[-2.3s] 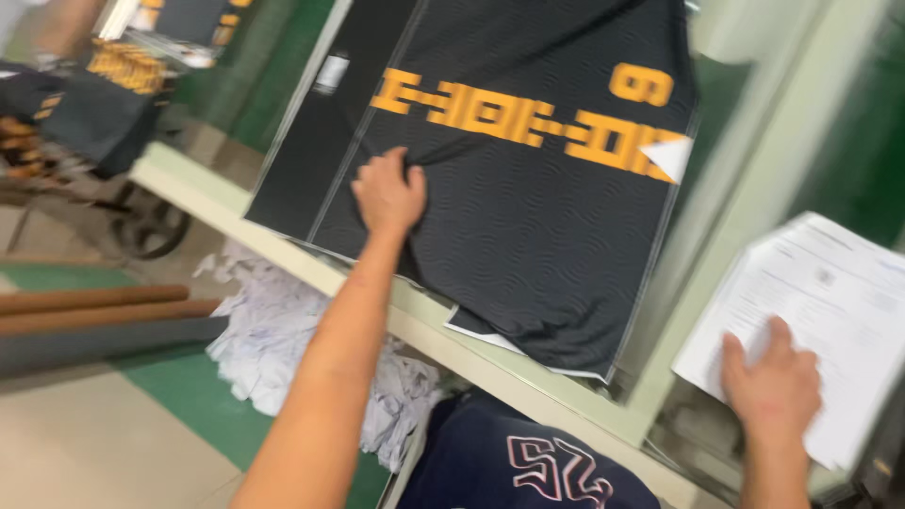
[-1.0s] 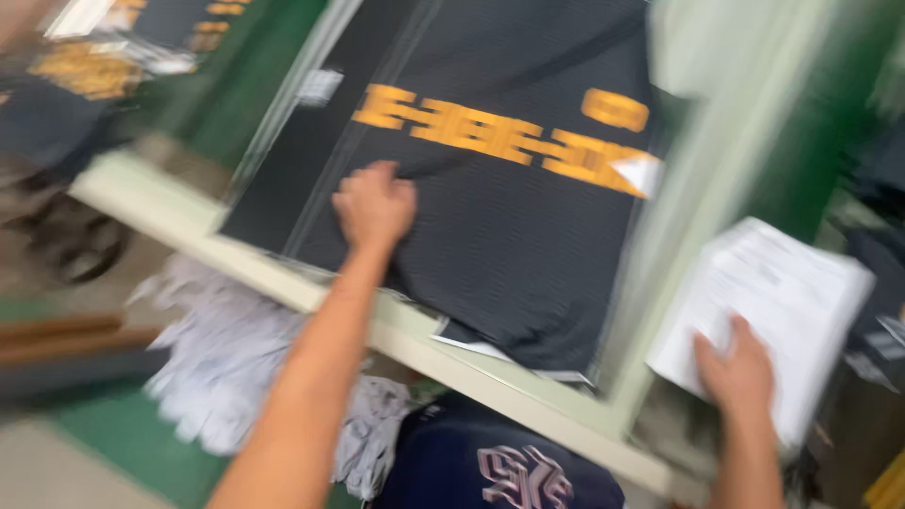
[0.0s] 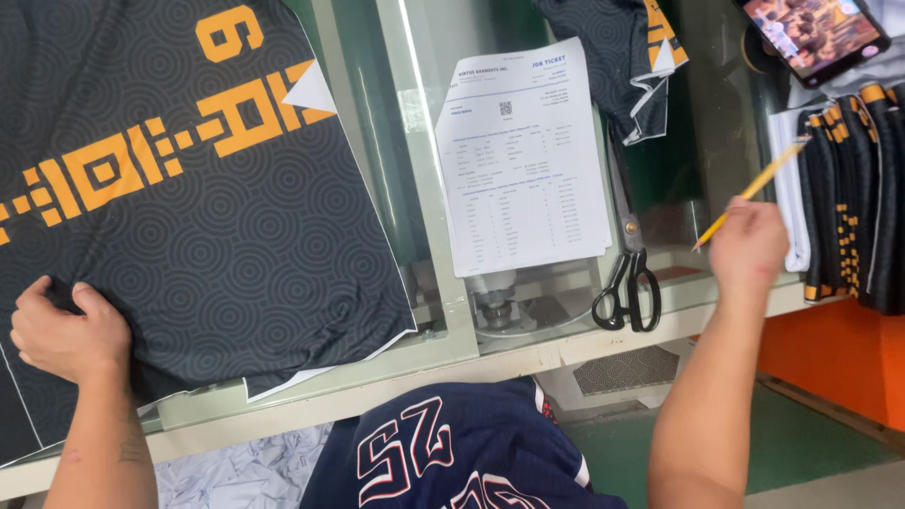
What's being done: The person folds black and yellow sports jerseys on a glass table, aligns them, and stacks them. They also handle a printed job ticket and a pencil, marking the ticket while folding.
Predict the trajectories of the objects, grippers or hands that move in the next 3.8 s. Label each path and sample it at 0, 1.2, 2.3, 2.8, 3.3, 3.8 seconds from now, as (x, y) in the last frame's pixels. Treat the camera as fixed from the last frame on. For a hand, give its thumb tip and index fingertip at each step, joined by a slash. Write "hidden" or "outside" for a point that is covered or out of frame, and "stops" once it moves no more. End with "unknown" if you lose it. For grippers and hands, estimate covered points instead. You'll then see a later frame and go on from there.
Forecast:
yellow pencil: (752, 191) (564, 192) (566, 189) (557, 191) (608, 165) hidden
left hand: (82, 300)/(49, 287) (82, 307)/(53, 290) (83, 295)/(49, 281) (82, 291)/(45, 279) (84, 288)/(48, 270) (83, 261)/(43, 255)
right hand: (736, 194)/(727, 210) (526, 167)/(535, 175) (523, 167)/(530, 169) (519, 168)/(523, 170) (576, 141)/(591, 140) (631, 246)/(637, 242)

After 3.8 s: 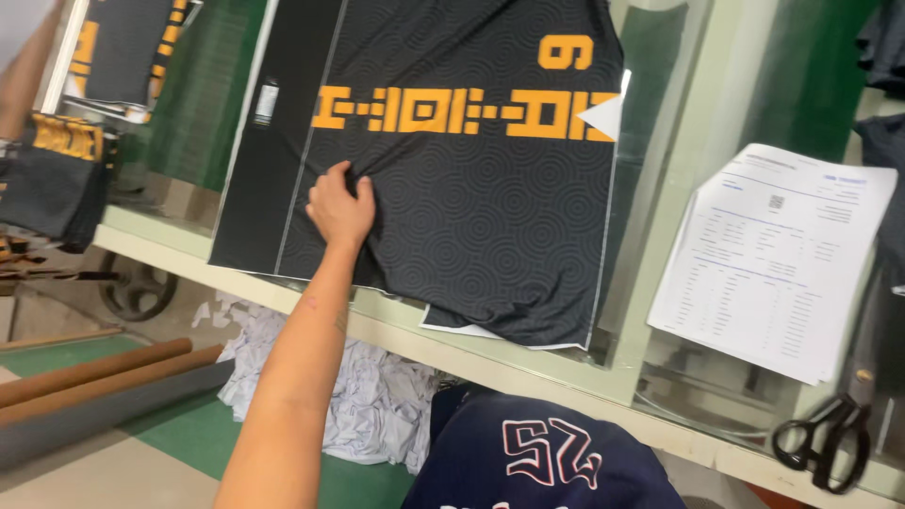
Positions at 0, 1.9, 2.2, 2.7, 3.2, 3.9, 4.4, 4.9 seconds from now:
black and yellow jersey with number 6: (438, 163) outside (389, 43) (429, 183) (422, 192) (419, 198) (389, 63) outside
right hand: (825, 405)/(835, 404) outside (704, 191)/(715, 175) (584, 319)/(581, 322) (592, 323)/(588, 325) (598, 324)/(600, 328) (683, 3)/outside unknown

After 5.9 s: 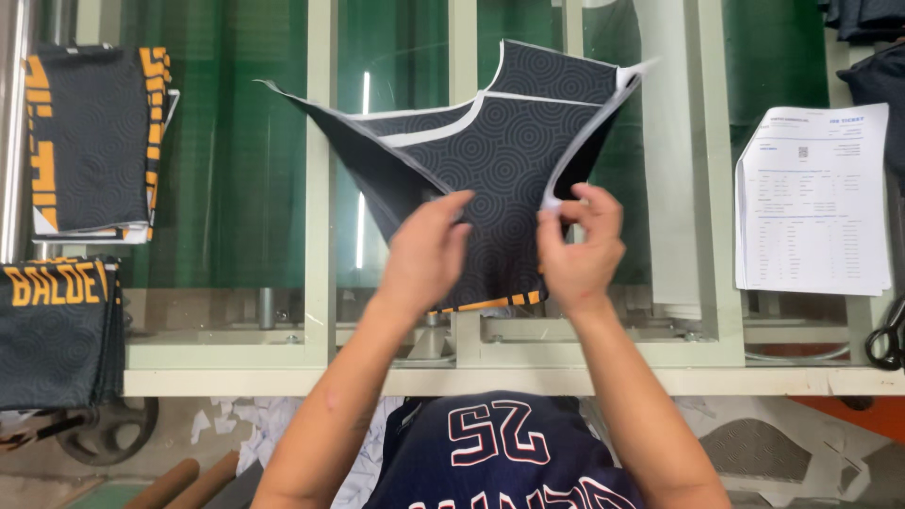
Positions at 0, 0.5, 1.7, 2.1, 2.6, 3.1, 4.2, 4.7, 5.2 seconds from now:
black and yellow jersey with number 6: (488, 177) (485, 164) (473, 274) (476, 208) (476, 255) (493, 246) (89, 137) hidden hidden
left hand: (457, 230)/(457, 198) (500, 215)/(510, 202) (302, 166)/(296, 159) (371, 105)/(363, 99) (372, 316)/(372, 298) (427, 271)/(402, 266) (169, 256)/(152, 235) unknown
right hand: (552, 217)/(587, 193) (497, 263)/(512, 249) (671, 179)/(688, 142) (564, 100)/(568, 88) (586, 314)/(580, 297) (538, 264)/(558, 260) (260, 110)/(271, 92) (493, 391)/(515, 385) (812, 373)/(834, 380)

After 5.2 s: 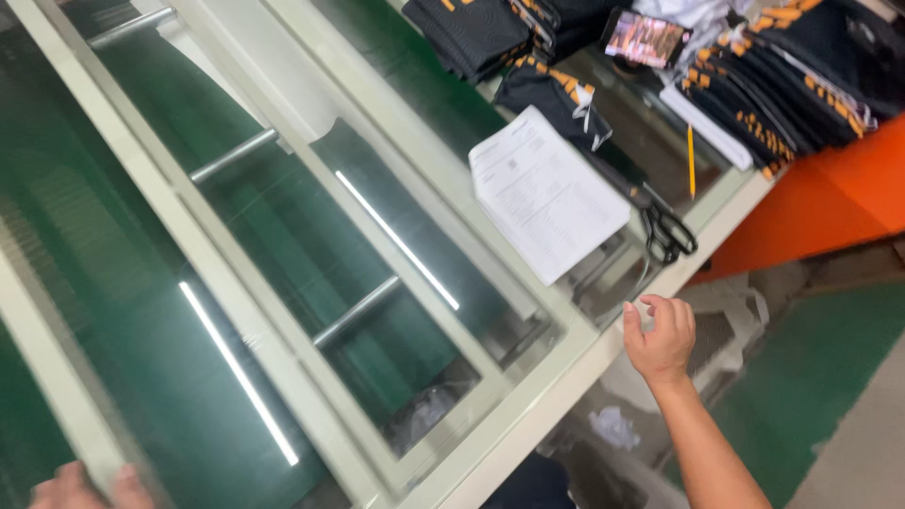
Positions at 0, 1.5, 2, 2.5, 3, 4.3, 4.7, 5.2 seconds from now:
black and yellow jersey lettered PER: (568, 20) outside outside outside (519, 22) (394, 170) (394, 170) hidden
black and yellow jersey lettered CHR: hidden hidden outside outside outside outside outside (401, 156)
right hand: (623, 309)/(638, 303) (568, 45)/(552, 10) outside outside outside outside outside (393, 138)/(383, 109)

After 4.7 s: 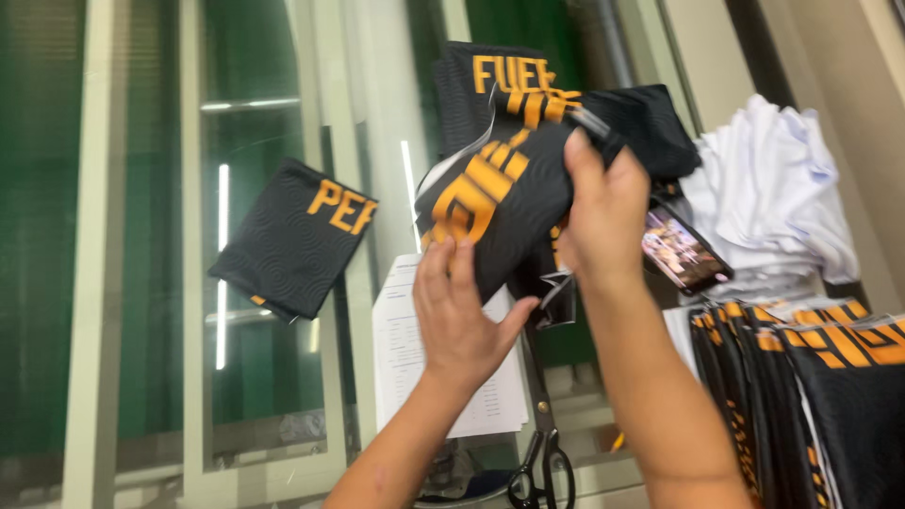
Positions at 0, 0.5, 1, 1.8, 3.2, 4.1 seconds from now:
black and yellow jersey lettered CHR: (502, 198) (277, 242) (298, 240) (363, 235) stops
black and yellow jersey lettered VAR: (643, 130) (643, 130) (643, 130) (594, 151) (295, 237) (278, 236)
black and yellow jersey lettered BALT: hidden hidden hidden hidden (633, 134) (515, 240)
left hand: (513, 299)/(459, 249) (266, 268)/(252, 246) (310, 269)/(280, 235) (592, 274)/(543, 206) (289, 258)/(245, 224) (495, 318)/(468, 273)
right hand: (582, 135)/(572, 124) (313, 209)/(323, 172) (432, 201)/(439, 166) (679, 108)/(656, 110) (596, 197)/(590, 143) (575, 174)/(557, 169)

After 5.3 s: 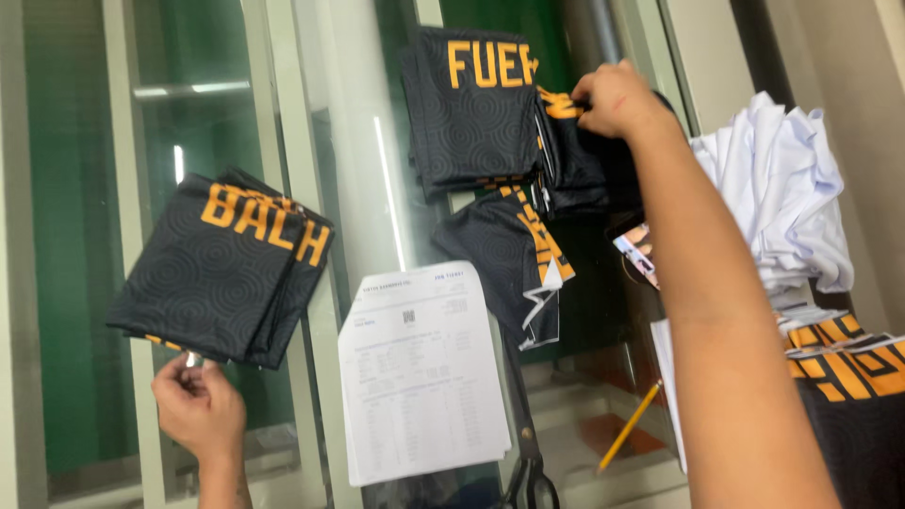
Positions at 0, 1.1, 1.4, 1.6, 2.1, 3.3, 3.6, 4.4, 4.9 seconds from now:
black and yellow jersey lettered CHR: (304, 283) (304, 283) (304, 283) (304, 283) (313, 310) hidden hidden hidden hidden
black and yellow jersey lettered BALT: (205, 269) (205, 269) (205, 269) (205, 269) (216, 253) (591, 80) (570, 135) outside hidden
black and yellow jersey lettered MO: (594, 141) (603, 141) (587, 142) (590, 139) (753, 108) (526, 467) (528, 472) outside (76, 482)
left hand: (208, 364)/(188, 363) (210, 365)/(203, 366) (211, 367)/(204, 369) (206, 368)/(194, 364) (211, 279)/(196, 282) (554, 76)/(557, 63) (528, 141)/(511, 140) outside outside
right hand: (584, 120)/(574, 100) (589, 125)/(587, 117) (565, 121)/(543, 77) (564, 114)/(561, 86) (852, 103)/(890, 50) (570, 422)/(575, 414) (572, 422)/(579, 411) outside (133, 411)/(137, 391)

